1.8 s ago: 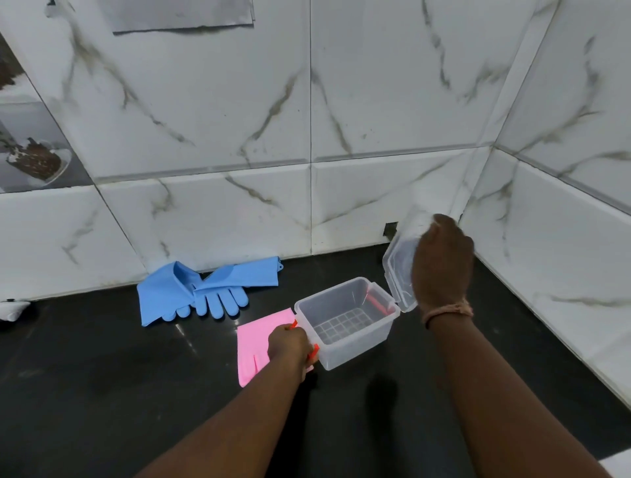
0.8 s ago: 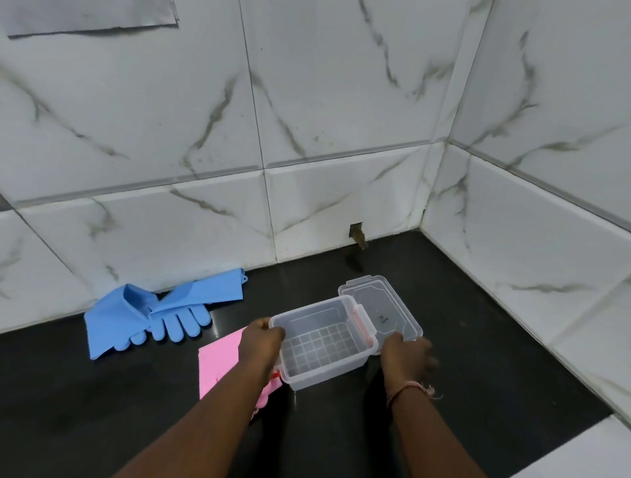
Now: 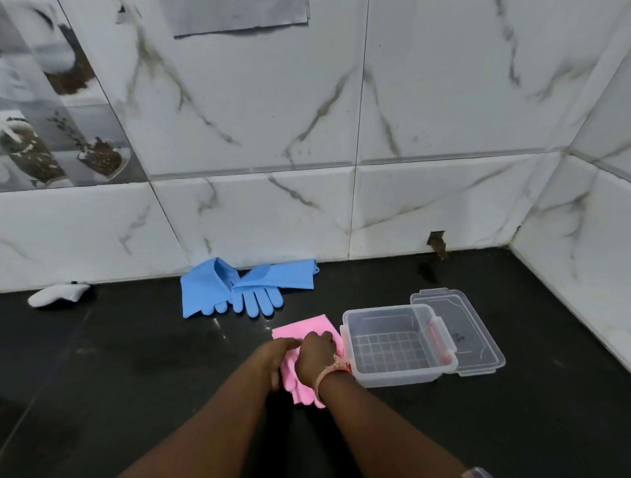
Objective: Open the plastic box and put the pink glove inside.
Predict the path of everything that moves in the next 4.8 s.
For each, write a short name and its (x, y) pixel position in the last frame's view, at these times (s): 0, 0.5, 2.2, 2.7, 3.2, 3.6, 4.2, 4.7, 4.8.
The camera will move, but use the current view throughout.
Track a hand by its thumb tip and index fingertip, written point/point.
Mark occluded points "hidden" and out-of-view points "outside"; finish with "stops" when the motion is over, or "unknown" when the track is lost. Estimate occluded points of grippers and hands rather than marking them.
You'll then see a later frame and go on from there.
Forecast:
pink rubber gloves: (304, 355) (322, 279) (395, 357) (394, 341) (386, 348) (383, 356) (376, 331) stops
left hand: (304, 347)/(304, 358) (308, 265)/(315, 256) (369, 322)/(366, 320) (363, 345)/(363, 327) (359, 339)/(356, 321) (360, 361)/(363, 337) (361, 344)/(352, 330) (356, 339)/(353, 318) (355, 341)/(352, 319)
right hand: (299, 356)/(308, 344) (346, 266)/(351, 271) (382, 321)/(377, 320) (393, 313)/(383, 308) (367, 322)/(361, 326) (367, 334)/(357, 326) (386, 335)/(381, 322) (368, 312)/(373, 302) (378, 314)/(384, 303)

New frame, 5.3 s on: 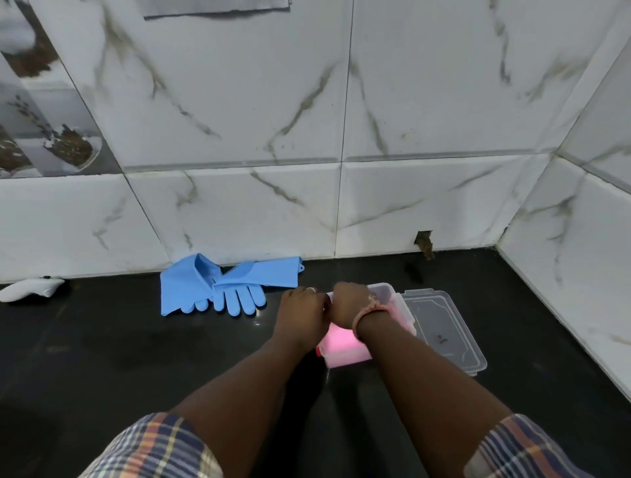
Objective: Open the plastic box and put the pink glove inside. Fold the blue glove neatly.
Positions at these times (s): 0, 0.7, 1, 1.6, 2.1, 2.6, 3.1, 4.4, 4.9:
blue rubber glove: (252, 281) (252, 281) (255, 275) (251, 274) (242, 371) (246, 401) (251, 399) (269, 430) (269, 430)
blue rubber glove: (188, 285) (188, 285) (188, 285) (188, 285) (188, 285) (188, 285) (188, 285) (201, 330) (214, 368)
left hand: (327, 307)/(327, 312) (231, 312)/(236, 300) (248, 303)/(236, 295) (221, 263)/(271, 277) (222, 384)/(226, 383) (216, 409)/(216, 387) (221, 400)/(225, 381) (151, 296)/(189, 296) (196, 335)/(222, 330)
right hand: (332, 305)/(337, 301) (247, 310)/(246, 295) (273, 301)/(273, 288) (229, 233)/(221, 224) (217, 401)/(217, 405) (248, 422)/(246, 405) (251, 397)/(249, 372) (177, 296)/(179, 303) (195, 338)/(237, 329)

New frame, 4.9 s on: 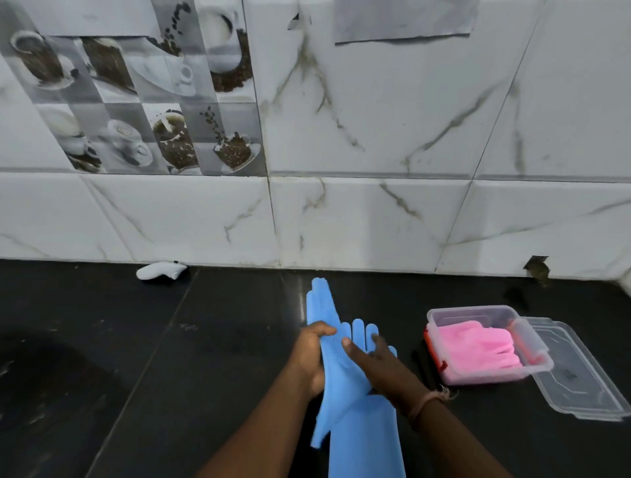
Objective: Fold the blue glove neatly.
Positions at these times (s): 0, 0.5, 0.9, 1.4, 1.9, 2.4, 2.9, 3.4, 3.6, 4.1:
blue rubber glove: (338, 367) (357, 359) (354, 417) (365, 413) (363, 410) (362, 408) stops
left hand: (339, 332)/(360, 331) (349, 317)/(353, 328) (360, 397)/(363, 394) (343, 382)/(348, 378) (341, 373)/(341, 357) (339, 371)/(340, 365) (340, 371)/(337, 364) (340, 373)/(335, 355) (339, 377)/(340, 358) (353, 394)/(336, 388)
right hand: (342, 335)/(360, 332) (384, 329)/(363, 329) (374, 403)/(368, 393) (389, 387)/(387, 384) (391, 383)/(393, 379) (392, 376)/(396, 384) (396, 376)/(397, 380) (402, 381)/(401, 358) (397, 380)/(406, 352) (389, 389)/(400, 380)

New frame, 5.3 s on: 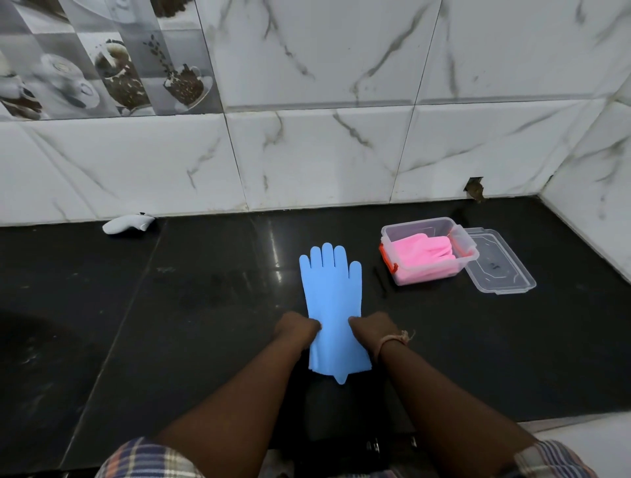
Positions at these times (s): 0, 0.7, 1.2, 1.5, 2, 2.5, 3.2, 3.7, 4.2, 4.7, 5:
blue rubber glove: (334, 311) (333, 294) (336, 278) (332, 272) (326, 265) (326, 263) (324, 259) (324, 259) (328, 268) (331, 239) (334, 272)
left hand: (315, 326)/(311, 328) (313, 324)/(317, 304) (326, 314)/(327, 288) (316, 273)/(315, 274) (310, 245)/(307, 269) (310, 259)/(307, 269) (308, 260)/(302, 256) (302, 247)/(301, 245) (309, 246)/(311, 249) (321, 240)/(319, 226) (322, 287)/(331, 294)
right hand: (353, 321)/(355, 331) (360, 309)/(348, 297) (354, 278)/(348, 279) (348, 260)/(353, 272) (347, 247)/(346, 261) (344, 245)/(348, 255) (337, 240)/(339, 244) (337, 238)/(345, 244) (331, 249)/(332, 248) (342, 238)/(345, 228) (351, 294)/(346, 286)

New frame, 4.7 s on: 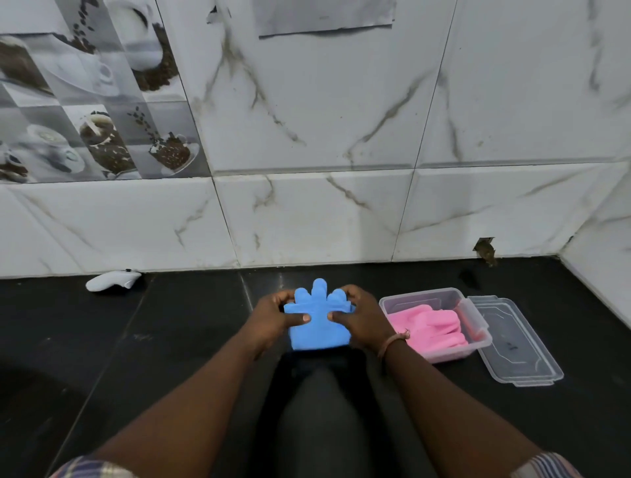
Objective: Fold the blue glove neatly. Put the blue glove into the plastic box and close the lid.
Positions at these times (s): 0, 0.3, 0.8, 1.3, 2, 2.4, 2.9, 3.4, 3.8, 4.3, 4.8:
blue rubber glove: (319, 317) (323, 355) (315, 365) (323, 371) (319, 340) (341, 314) (413, 327) (433, 312) (443, 321) (448, 335) (443, 343)
left hand: (308, 319)/(308, 300) (307, 377)/(317, 388) (285, 365)/(296, 355) (301, 372)/(300, 369) (312, 331)/(322, 335) (337, 312)/(339, 307) (397, 322)/(395, 322) (422, 326)/(414, 317) (413, 306)/(410, 282) (423, 318)/(428, 312) (426, 318)/(427, 306)
right hand: (332, 317)/(336, 304) (341, 383)/(337, 370) (322, 370)/(322, 357) (339, 364)/(364, 360) (333, 324)/(335, 319) (363, 311)/(354, 304) (433, 329)/(429, 315) (452, 303)/(454, 284) (451, 310)/(444, 291) (452, 315)/(448, 306) (448, 321)/(433, 301)

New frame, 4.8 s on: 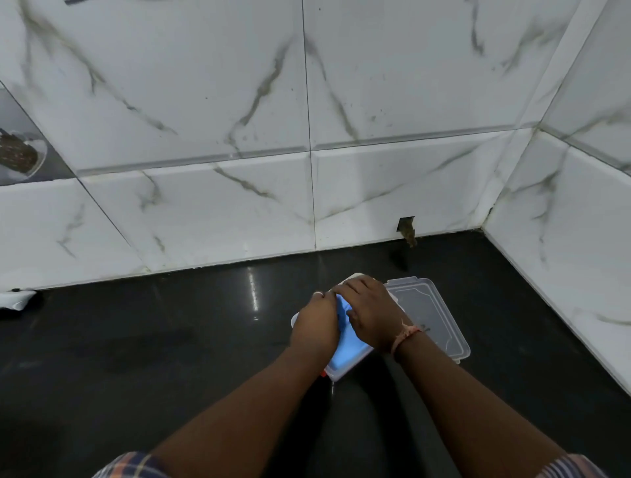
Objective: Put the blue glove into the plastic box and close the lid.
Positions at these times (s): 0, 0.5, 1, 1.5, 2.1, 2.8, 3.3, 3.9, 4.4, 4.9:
clear plastic box with red latches: (345, 330) (345, 330) (345, 330) (345, 330) (345, 330) (345, 330) (345, 330) (345, 330) (345, 330) (253, 359)
clear plastic lid: (429, 317) (429, 317) (429, 317) (429, 317) (429, 317) (429, 317) (419, 318) (331, 216) (288, 325) (298, 320)
blue rubber glove: (347, 335) (345, 330) (338, 321) (333, 315) (330, 317) (328, 313) (330, 314) (299, 331) (284, 332) (284, 332)
left hand: (328, 311)/(333, 298) (323, 328)/(327, 326) (340, 331)/(324, 301) (335, 337)/(322, 300) (323, 337)/(318, 294) (307, 330)/(298, 314) (313, 323)/(318, 296) (268, 322)/(285, 300) (242, 293)/(251, 309) (240, 322)/(246, 323)
right hand: (351, 312)/(338, 292) (346, 313)/(339, 305) (337, 322)/(337, 301) (351, 321)/(335, 291) (339, 320)/(331, 293) (365, 274)/(367, 281) (390, 337)/(388, 333) (323, 236)/(337, 262) (308, 290)/(313, 301) (343, 318)/(341, 327)

